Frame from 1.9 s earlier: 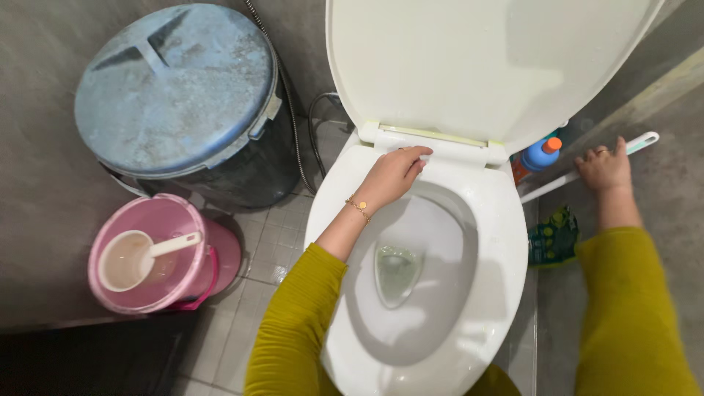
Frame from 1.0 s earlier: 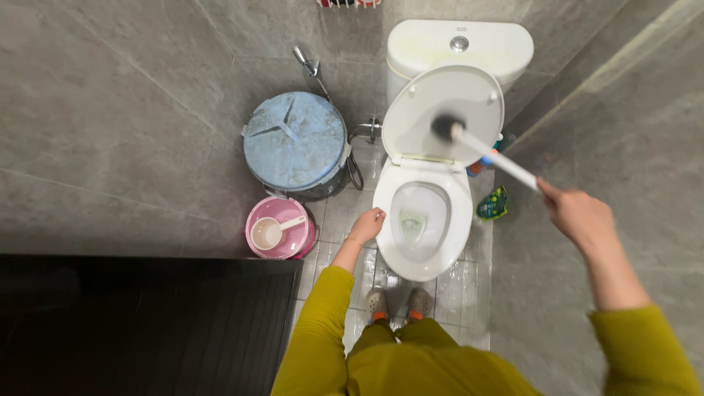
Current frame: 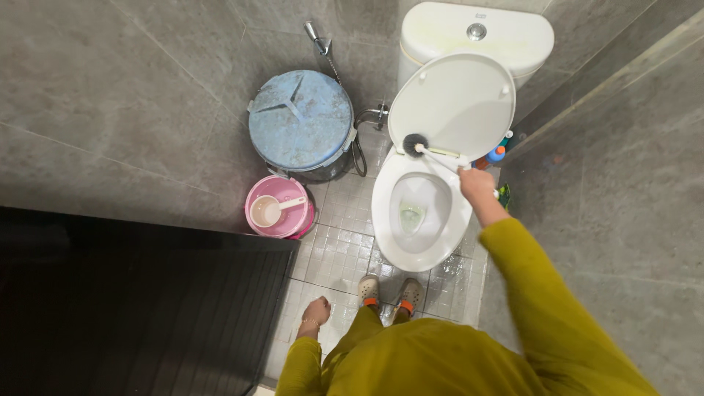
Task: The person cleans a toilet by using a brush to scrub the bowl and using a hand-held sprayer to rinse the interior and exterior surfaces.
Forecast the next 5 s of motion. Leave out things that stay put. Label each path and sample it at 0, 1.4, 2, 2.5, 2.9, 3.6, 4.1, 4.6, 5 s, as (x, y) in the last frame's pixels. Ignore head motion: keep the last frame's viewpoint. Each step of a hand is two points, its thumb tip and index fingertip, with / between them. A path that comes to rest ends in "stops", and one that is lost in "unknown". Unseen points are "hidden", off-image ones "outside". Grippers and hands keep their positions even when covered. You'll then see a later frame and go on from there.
white toilet brush with black bristles: (442, 163) (503, 186) (515, 154) (525, 97) (559, 81) (457, 114) (474, 155) (547, 148) (503, 127)
white toilet lid: (452, 106) (452, 106) (465, 111) (450, 167) (440, 183) (436, 188) (436, 190) (438, 187) (446, 185)
left hand: (333, 300)/(329, 299) (388, 159)/(389, 152) (467, 62)/(471, 65) (449, 182)/(454, 179) (436, 208)/(441, 203) (433, 214)/(436, 211) (428, 216)/(435, 211) (431, 208)/(436, 206) (437, 204)/(442, 201)
right hand: (465, 177)/(461, 172) (528, 234)/(532, 220) (517, 217)/(525, 206) (541, 164)/(546, 153) (549, 124)/(553, 119) (467, 170)/(472, 160) (491, 201)/(495, 188) (575, 189)/(578, 173) (542, 164)/(543, 151)

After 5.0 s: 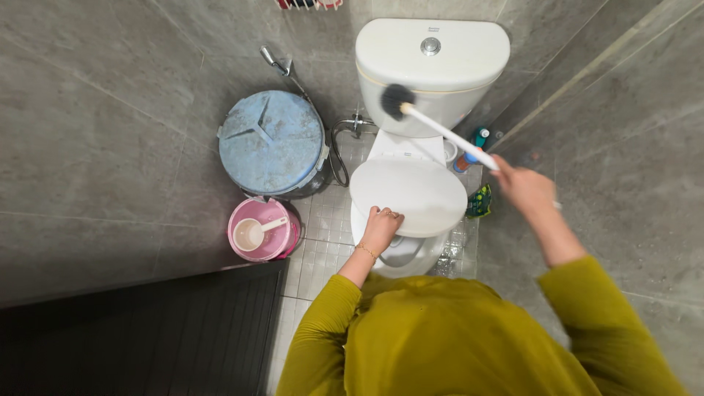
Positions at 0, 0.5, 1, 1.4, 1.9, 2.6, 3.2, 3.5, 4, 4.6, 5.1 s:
white toilet brush with black bristles: (454, 137) (443, 138) (407, 142) (448, 148) (477, 145) (405, 137) (408, 139) (477, 152) (457, 90) (456, 92) (545, 88)
white toilet lid: (409, 196) (406, 194) (400, 190) (407, 191) (412, 178) (408, 176) (410, 178) (416, 176) (420, 177) (417, 173) (432, 126)
left hand: (393, 224)/(398, 221) (390, 229)/(396, 221) (386, 229)/(392, 221) (391, 224)/(397, 215) (398, 204)/(404, 199) (403, 203)/(405, 196) (403, 205)/(408, 195) (406, 204)/(409, 195) (409, 203)/(413, 196) (410, 195)/(414, 193) (422, 105)/(424, 105)
right hand: (496, 176)/(497, 160) (487, 168)/(486, 155) (426, 146)/(428, 145) (467, 158)/(469, 147) (495, 153)/(492, 147) (421, 150)/(424, 149) (427, 153)/(432, 153) (492, 167)/(496, 163) (500, 140)/(499, 119) (475, 148)/(482, 134) (542, 144)/(552, 133)

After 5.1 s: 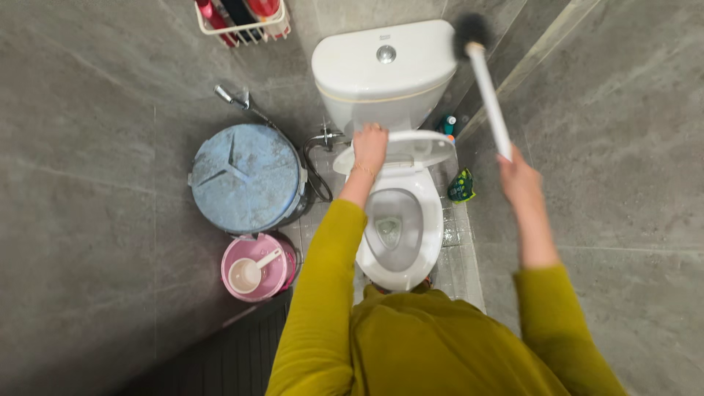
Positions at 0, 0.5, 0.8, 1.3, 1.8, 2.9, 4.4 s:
white toilet brush with black bristles: (491, 105) (467, 218) (445, 219) (391, 280) (408, 232) (358, 214) (393, 313)
white toilet lid: (396, 152) (410, 109) (411, 122) (393, 130) stops
left hand: (380, 138)/(383, 137) (371, 77)/(373, 69) (378, 109)/(373, 94) (315, 288)/(307, 278) (306, 370)/(302, 356) (280, 389)/(275, 375) (302, 376)/(299, 362)
right hand: (501, 157)/(508, 144) (489, 263)/(494, 247) (476, 242)/(468, 230) (412, 289)/(414, 289) (420, 249)/(418, 240) (372, 229)/(373, 225) (404, 347)/(410, 330)

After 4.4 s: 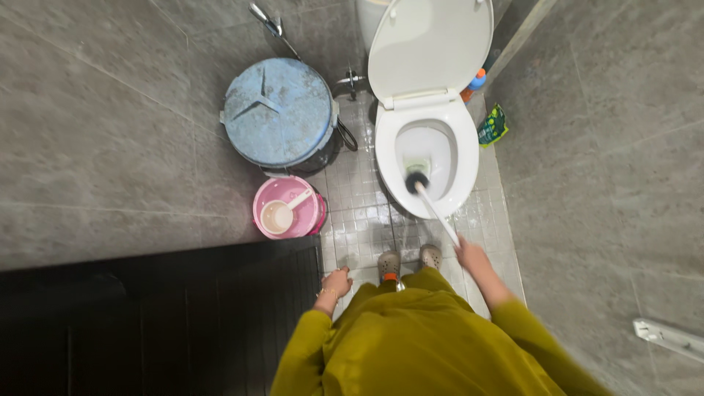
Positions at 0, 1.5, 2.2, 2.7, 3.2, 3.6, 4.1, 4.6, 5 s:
white toilet brush with black bristles: (438, 215) (435, 133) (435, 152) (460, 128) outside outside outside outside (474, 47)
white toilet lid: (430, 44) (430, 44) (430, 44) (430, 44) (430, 44) (445, 21) (441, 13) (448, 3) (444, 5)
left hand: (354, 279)/(348, 269) (384, 306)/(374, 302) (410, 225)/(405, 215) (467, 139)/(464, 145) (413, 36)/(407, 28) outside outside outside outside
right hand: (452, 243)/(456, 229) (450, 137)/(448, 134) (453, 147)/(451, 149) (491, 145)/(479, 139) (549, 50)/(546, 28) outside outside (555, 54)/(565, 42) (478, 105)/(485, 96)

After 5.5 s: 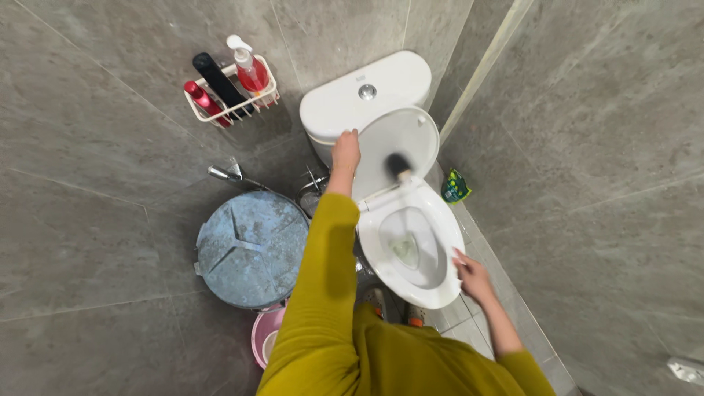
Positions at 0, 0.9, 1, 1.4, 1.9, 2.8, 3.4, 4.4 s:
white toilet brush with black bristles: (431, 218) (539, 311) (546, 321) (526, 315) (468, 247) (487, 262) (443, 336) (434, 332)
white toilet lid: (391, 152) (392, 180) stops
white toilet seat ring: (411, 245) (417, 257) (419, 262) (403, 194) (398, 169) (392, 175) stops
left hand: (354, 142)/(354, 132) (418, 304)/(409, 305) (418, 311)/(413, 313) (388, 223)/(381, 215) (375, 188)/(353, 171) (374, 318)/(359, 305) (378, 388)/(363, 375) (375, 391)/(363, 375)
right hand: (453, 259)/(453, 247) (583, 362)/(576, 347) (594, 377)/(587, 360) (569, 365)/(564, 342) (497, 261)/(499, 260) (508, 281)/(505, 271) (467, 352)/(462, 341) (461, 355)/(459, 348)

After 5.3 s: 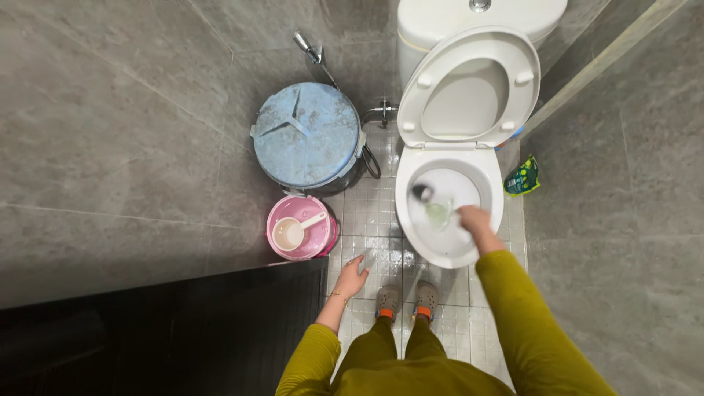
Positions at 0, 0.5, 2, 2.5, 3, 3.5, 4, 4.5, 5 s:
white toilet brush with black bristles: (445, 206) (464, 204) (439, 221) (436, 222) (430, 176) (513, 239) (456, 166) (443, 171) (482, 151)
chrome hand-held sprayer: (308, 48) (308, 48) (308, 48) (308, 48) (308, 48) (308, 48) (308, 48) (311, 32) (340, 28)
left hand: (369, 268)/(363, 253) (371, 265)/(367, 249) (368, 259)/(364, 247) (371, 271)/(367, 257) (367, 273)/(363, 257) (361, 256)/(354, 242) (345, 114)/(337, 105) (325, 22)/(301, 18) (350, 27)/(338, 16)
right hand: (463, 220)/(459, 217) (461, 218)/(460, 219) (438, 231)/(441, 233) (458, 231)/(448, 226) (453, 199)/(449, 190) (536, 263)/(536, 251) (472, 182)/(476, 171) (459, 149)/(464, 147) (499, 175)/(507, 171)

